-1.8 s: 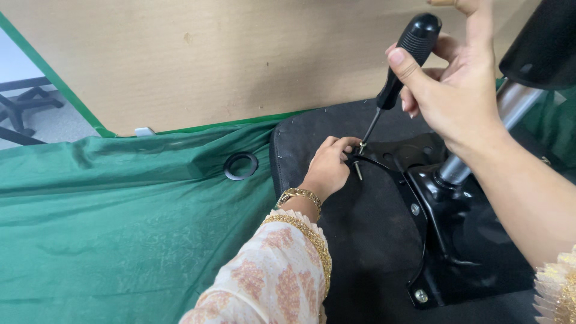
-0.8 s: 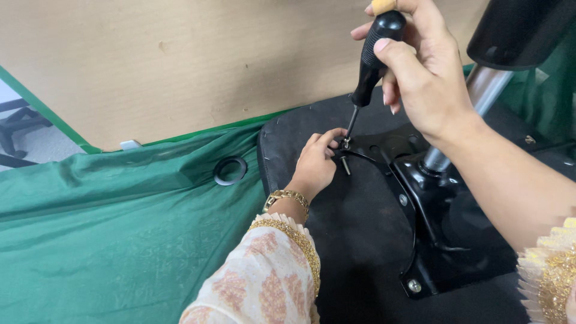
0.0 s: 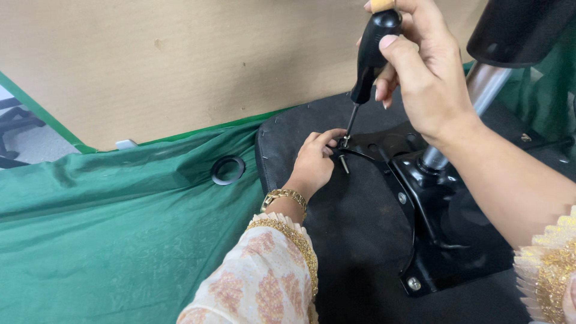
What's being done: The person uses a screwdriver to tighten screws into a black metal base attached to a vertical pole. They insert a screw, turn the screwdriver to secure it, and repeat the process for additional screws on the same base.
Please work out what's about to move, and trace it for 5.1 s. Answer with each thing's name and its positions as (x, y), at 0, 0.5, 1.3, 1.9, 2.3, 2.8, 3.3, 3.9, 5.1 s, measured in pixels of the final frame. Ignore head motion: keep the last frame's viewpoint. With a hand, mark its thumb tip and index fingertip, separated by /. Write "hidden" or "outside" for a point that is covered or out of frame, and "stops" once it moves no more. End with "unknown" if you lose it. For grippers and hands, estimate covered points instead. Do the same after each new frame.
black-handled screwdriver: (367, 76) (368, 72) (366, 70) (364, 68) (370, 69) (366, 72) (365, 69) (356, 60) (356, 75)
silver screw: (346, 141) (345, 141) (345, 140) (344, 140) (344, 139) (345, 141) (341, 142) stops
left hand: (320, 151)/(344, 134) (321, 150)/(345, 132) (320, 158)/(345, 131) (320, 154)/(344, 133) (321, 158)/(336, 126) (320, 155)/(341, 131) (379, 102)/(364, 78) (374, 66)/(347, 36) (368, 69)/(351, 25)
right hand: (387, 39)/(379, 10) (360, 44)/(385, 4) (360, 48)/outside (361, 44)/outside (357, 45)/outside (358, 48)/(383, 3) (376, 22)/outside (372, 25)/(372, 5) (364, 34)/(376, 10)

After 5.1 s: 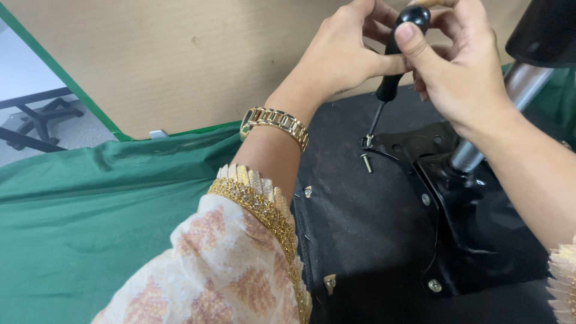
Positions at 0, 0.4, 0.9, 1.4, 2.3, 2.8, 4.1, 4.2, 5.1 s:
left hand: (407, 65)/(392, 20) (412, 58)/(397, 13) (413, 55)/(397, 16) (411, 56)/(405, 3) (421, 61)/(407, 11) (417, 54)/(404, 12) (406, 63)/(398, 13) (403, 60)/(400, 14) (410, 51)/(389, 5)
right hand: (407, 29)/(421, 5) (417, 18)/(418, 4) (423, 25)/(420, 1) (417, 25)/outside (403, 24)/(426, 1) (411, 22)/(424, 2) (395, 31)/(422, 7) (396, 32)/(421, 6) (413, 15)/outside

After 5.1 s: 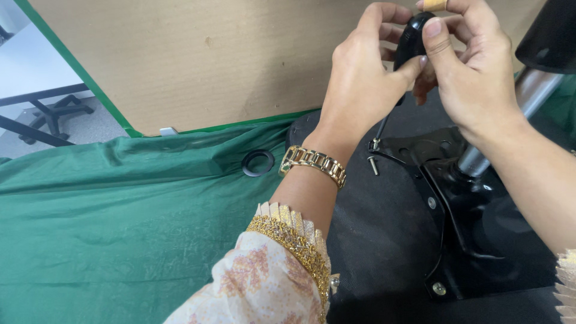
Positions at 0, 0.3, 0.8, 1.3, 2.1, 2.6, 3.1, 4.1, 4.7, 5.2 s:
left hand: (424, 58)/(405, 13) (425, 53)/(410, 8) (413, 67)/(419, 5) (433, 68)/(404, 19) (421, 64)/(407, 17) (433, 64)/(400, 21) (420, 61)/(390, 24) (413, 64)/(400, 10) (418, 63)/(391, 15) (420, 65)/(395, 22)
right hand: (429, 24)/(428, 8) (426, 30)/(429, 7) (405, 48)/(436, 5) (426, 29)/(424, 3) (411, 34)/(433, 8) (425, 28)/(443, 9) (425, 28)/(422, 13) (416, 37)/(420, 7) (405, 44)/(418, 17) (422, 29)/(416, 21)

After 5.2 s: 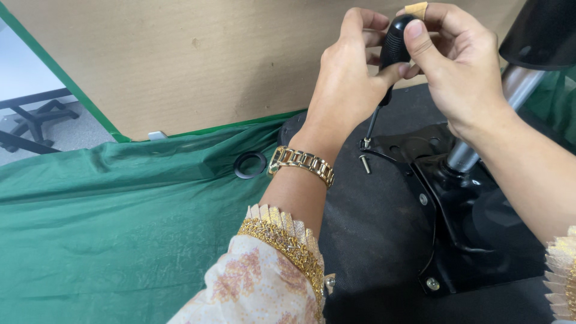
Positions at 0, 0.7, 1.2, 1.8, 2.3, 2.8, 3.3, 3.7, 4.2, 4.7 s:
black-handled screwdriver: (388, 75) (390, 68) (391, 68) (386, 76) (393, 65) (396, 70) (401, 68) (389, 60) (390, 66) (389, 61)
left hand: (406, 64)/(381, 21) (411, 62)/(384, 28) (408, 64)/(386, 32) (402, 65)/(395, 15) (398, 63)/(391, 15) (404, 74)/(400, 12) (402, 65)/(402, 9) (400, 56)/outside (398, 53)/(393, 8) (409, 59)/(395, 9)
right hand: (408, 28)/(402, 21) (395, 39)/(402, 17) (400, 36)/(394, 16) (395, 50)/(400, 14) (392, 46)/(393, 36) (395, 44)/(406, 32) (392, 37)/(402, 26) (401, 39)/(397, 26) (402, 37)/(409, 18) (409, 33)/(416, 11)

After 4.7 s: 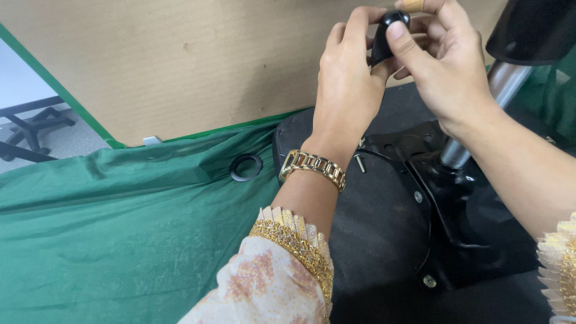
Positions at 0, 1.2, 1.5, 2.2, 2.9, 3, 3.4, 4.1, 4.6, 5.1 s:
black-handled screwdriver: (378, 63) (370, 76) (368, 74) (376, 75) stops
left hand: (397, 59)/(381, 12) (372, 58)/(365, 13) (387, 51)/(360, 18) (387, 57)/(369, 25) (395, 57)/(369, 21) (393, 61)/(367, 29) (393, 55)/(366, 23) (395, 58)/(373, 20) (387, 45)/(369, 6) (386, 56)/(359, 3)
right hand: (395, 35)/(402, 13) (357, 33)/(370, 20) (374, 21)/(369, 16) (387, 19)/(379, 18) (376, 24)/(382, 10) (376, 29)/(383, 10) (384, 24)/(380, 15) (373, 26)/(380, 14) (380, 31)/(378, 11) (381, 29)/(378, 16)

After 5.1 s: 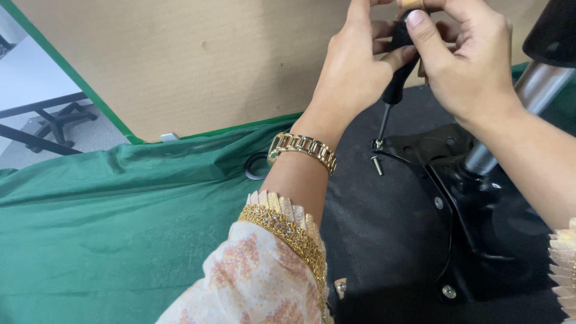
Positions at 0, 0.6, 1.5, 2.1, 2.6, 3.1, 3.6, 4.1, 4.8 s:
left hand: (412, 49)/outside (409, 45)/(392, 18) (401, 47)/(389, 3) (397, 56)/(400, 12) (408, 72)/(409, 15) (414, 73)/(402, 23) (415, 69)/(396, 21) (413, 68)/(400, 24) (409, 75)/(401, 41)
right hand: (409, 20)/(406, 7) (413, 18)/(406, 6) (397, 38)/(400, 7) (397, 45)/(419, 11) (399, 54)/(423, 16) (402, 43)/(420, 9) (412, 43)/(413, 20) (399, 43)/(412, 13) (397, 49)/(425, 12)

